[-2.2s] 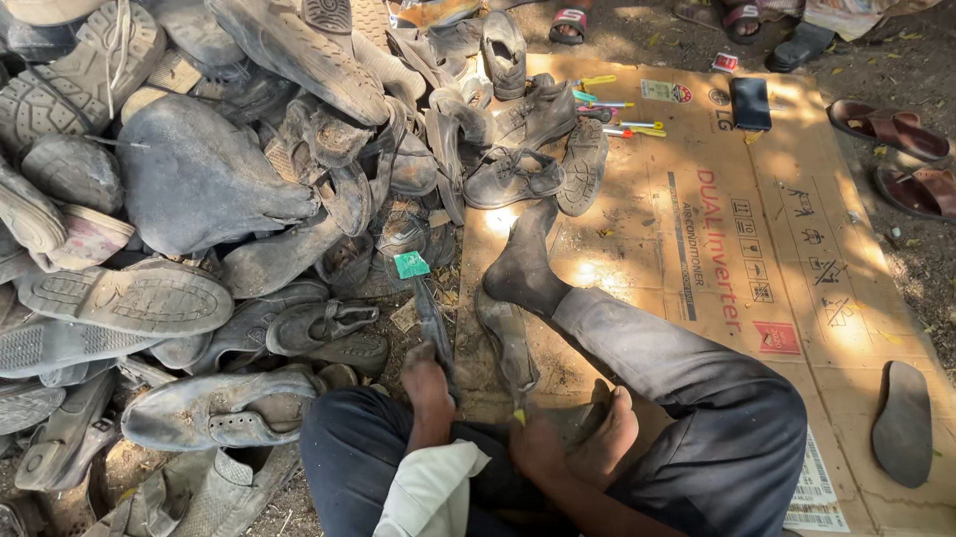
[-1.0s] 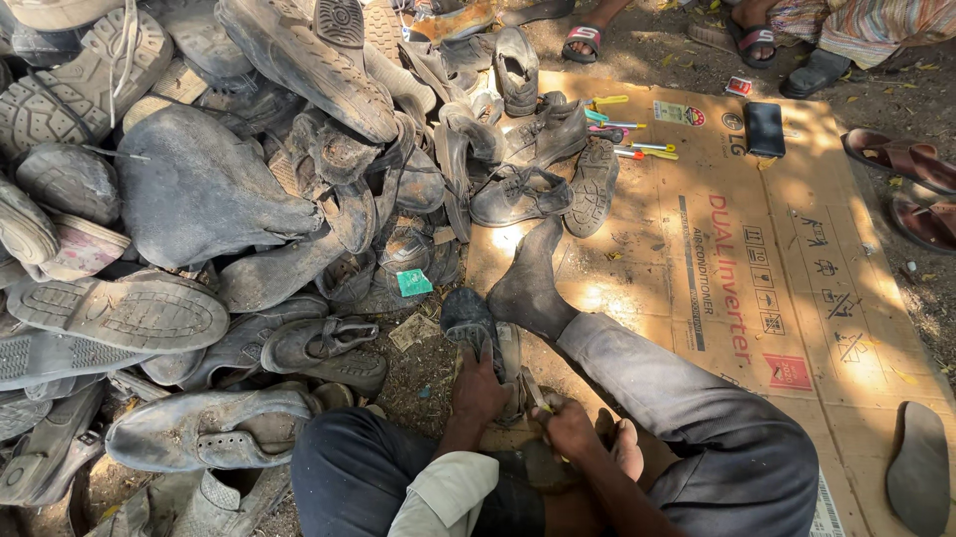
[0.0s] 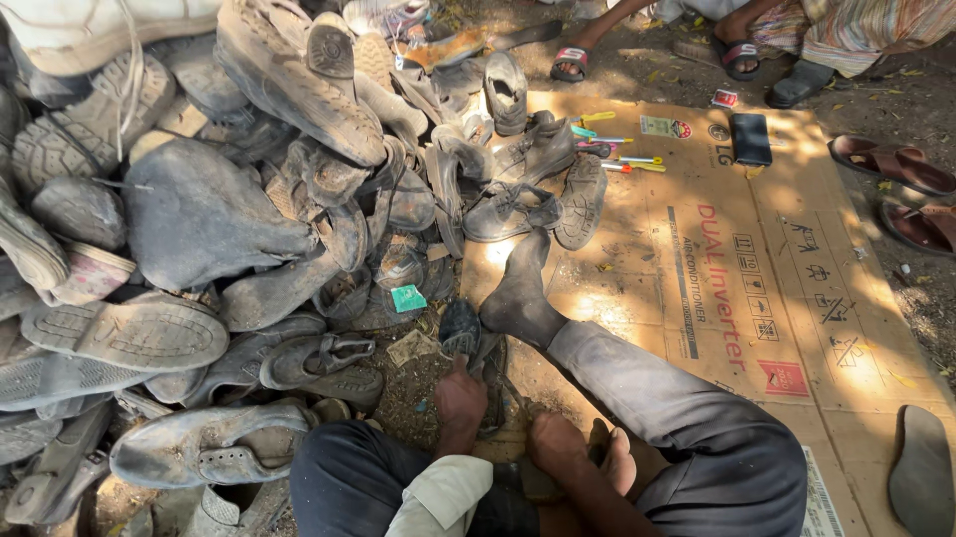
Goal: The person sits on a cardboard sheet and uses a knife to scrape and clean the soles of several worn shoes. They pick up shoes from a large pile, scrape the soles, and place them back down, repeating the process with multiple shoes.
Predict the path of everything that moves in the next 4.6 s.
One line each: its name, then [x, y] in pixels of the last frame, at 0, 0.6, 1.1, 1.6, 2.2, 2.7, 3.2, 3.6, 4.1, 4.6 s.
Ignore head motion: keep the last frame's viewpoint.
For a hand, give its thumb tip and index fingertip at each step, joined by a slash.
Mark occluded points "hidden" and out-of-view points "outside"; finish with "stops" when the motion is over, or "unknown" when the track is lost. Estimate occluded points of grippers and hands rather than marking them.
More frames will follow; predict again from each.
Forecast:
yellow-handled knife: hidden hidden [594, 412] [548, 421] [547, 430] [559, 419] [551, 419] [542, 419] [480, 381] [487, 396]
dusty dark shoe sole: [491, 380] [491, 380] [486, 378] outside hidden hidden hidden hidden hidden hidden
grey lace-up shoe: [212, 446] [212, 446] [212, 446] [212, 446] [207, 462] [427, 341] [476, 368] [478, 361] [472, 359] [470, 362]
left hand: [479, 373]/[457, 359] [556, 388]/[524, 380] [517, 413]/[472, 383] outside [296, 415]/[292, 431] [438, 406]/[418, 380] [482, 425]/[482, 405] [478, 401]/[468, 387] [478, 400]/[473, 400] [480, 403]/[474, 404]
right hand: [533, 426]/[534, 421] [529, 424]/[539, 423] [591, 431]/[594, 418] [554, 448]/[559, 430] [558, 453]/[564, 429] [564, 438]/[569, 418] [557, 446]/[563, 422] [555, 441]/[556, 426] [491, 402]/[502, 389] [502, 425]/[509, 412]

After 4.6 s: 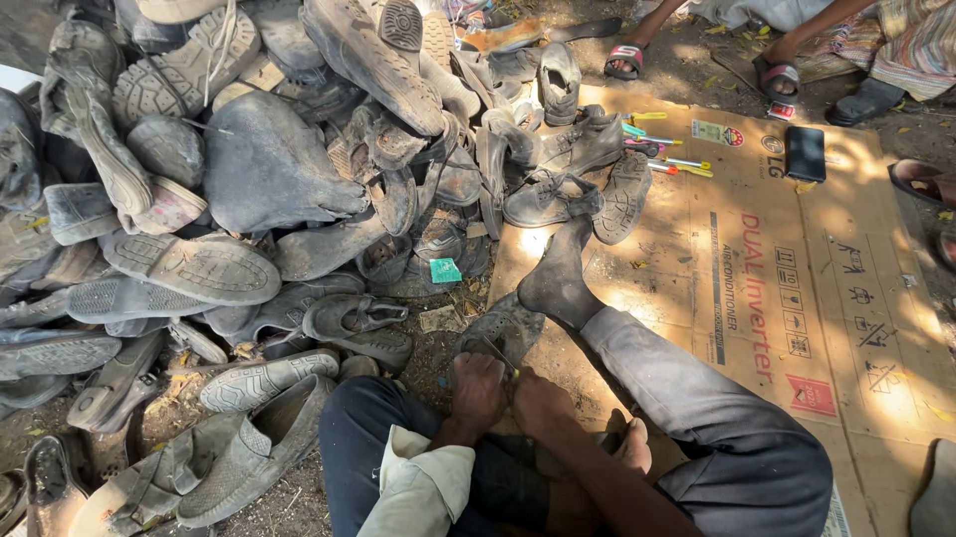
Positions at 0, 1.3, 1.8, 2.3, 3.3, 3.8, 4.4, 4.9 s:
yellow-handled knife: [511, 371] [523, 388] [551, 432] [571, 431] [548, 402] [575, 422] [536, 366] [530, 373]
grey lace-up shoe: [497, 337] [518, 340] [537, 354] [557, 349] [561, 352] [533, 355] [476, 364] [476, 360]
left hand: [505, 376]/[499, 376] [525, 372]/[522, 364] [558, 377]/[554, 368] [576, 374]/[574, 365] [564, 365]/[578, 353] [558, 411]/[553, 400] [532, 353]/[517, 360] [524, 342]/[518, 350]
right hand: [522, 400]/[529, 389] [524, 406]/[521, 422] [547, 442]/[541, 462] [562, 440]/[554, 456] [532, 402]/[530, 423] [566, 421]/[561, 433] [530, 382]/[538, 384] [523, 378]/[523, 393]

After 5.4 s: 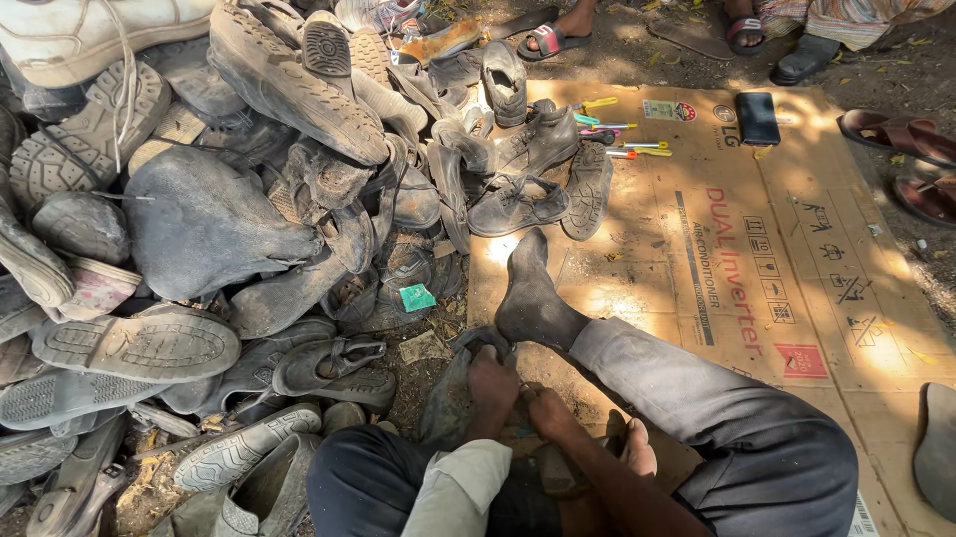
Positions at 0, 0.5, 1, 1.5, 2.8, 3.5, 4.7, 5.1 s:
yellow-handled knife: [523, 388] [510, 399] [497, 418] [533, 395] [516, 438] [522, 450] [554, 452] [552, 442]
grey lace-up shoe: [460, 385] [456, 374] [455, 369] [487, 366] [468, 367] [488, 373] [493, 362] [502, 366]
left hand: [512, 354]/[498, 357] [491, 361]/[484, 362] [480, 350]/[466, 358] [521, 346]/[506, 345] [476, 348]/[476, 353] [457, 347]/[475, 342] [539, 403]/[538, 415] [532, 402]/[538, 409]
right hand: [523, 388]/[523, 406] [508, 404]/[513, 408] [496, 429]/[506, 447] [532, 404]/[538, 405] [511, 460]/[517, 470] [512, 459]/[505, 482] [546, 460]/[550, 483] [541, 454]/[543, 479]

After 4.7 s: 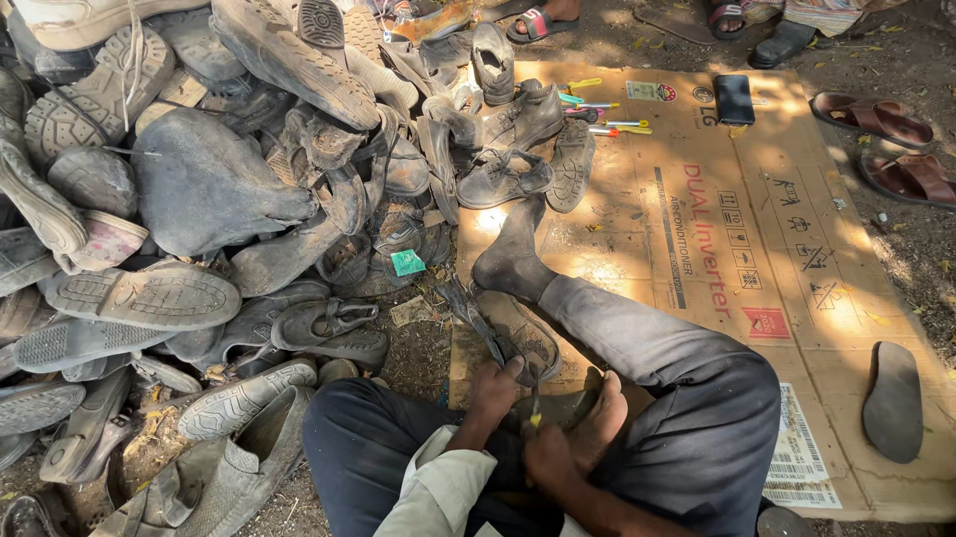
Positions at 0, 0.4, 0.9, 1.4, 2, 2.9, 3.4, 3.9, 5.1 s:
yellow-handled knife: [535, 410] [532, 402] [519, 388] [513, 342] [499, 332] [535, 359] [552, 372] [544, 371] [551, 357]
grey lace-up shoe: [478, 325] [486, 329] [456, 334] [441, 326] [444, 327] [428, 364] [428, 351] stops
dusty dark shoe sole: [520, 334] [520, 334] [520, 334] [520, 334] [520, 334] [520, 334] [520, 334] [520, 334] [501, 327]
left hand: [520, 361]/[519, 374] [513, 361]/[520, 368] [475, 378]/[449, 368] [466, 325]/[444, 318] [463, 321]/[454, 327] [394, 336]/[391, 342] [492, 359]/[464, 327] [498, 372]/[474, 325] [515, 366]/[485, 338]
right hand: [527, 417]/[531, 439] [523, 412]/[524, 435] [513, 402]/[518, 417] [516, 355]/[518, 339] [500, 341]/[485, 318] [543, 405]/[539, 397] [564, 385]/[575, 385] [555, 383]/[555, 376] [571, 364]/[563, 364]

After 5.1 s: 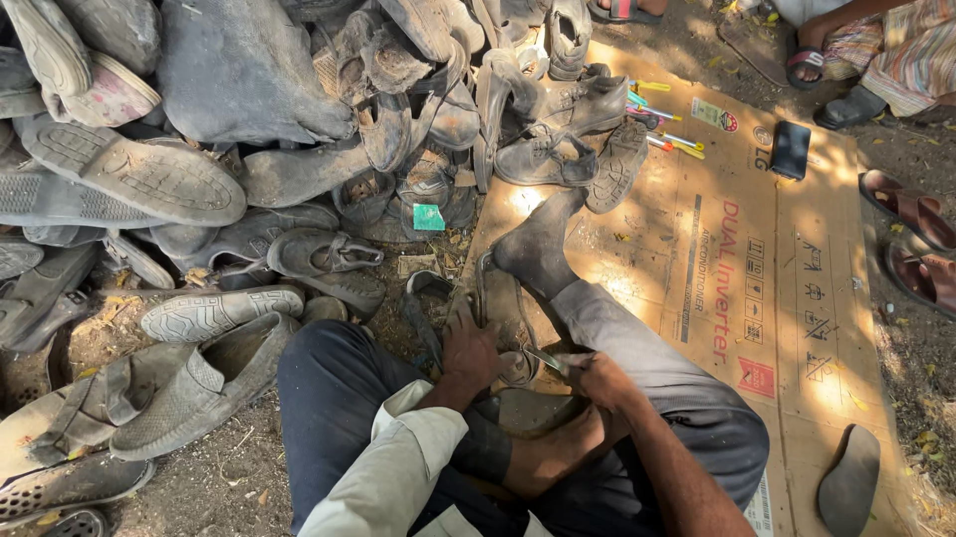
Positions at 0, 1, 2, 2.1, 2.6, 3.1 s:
yellow-handled knife: [550, 361] [532, 384] [521, 381] [521, 376] [536, 372] [539, 361]
grey lace-up shoe: [430, 316] [429, 312] [388, 238] [386, 233] hidden hidden
left hand: [518, 363]/[493, 325] [476, 317]/[466, 305] [324, 247]/[323, 252] [328, 229]/[329, 236] [558, 348]/[544, 341] [482, 345]/[474, 351]
right hand: [568, 374]/[559, 371] [554, 412]/[560, 412] [540, 405]/[544, 399] [540, 403]/[544, 397] [551, 390]/[552, 378] [545, 381]/[550, 361]

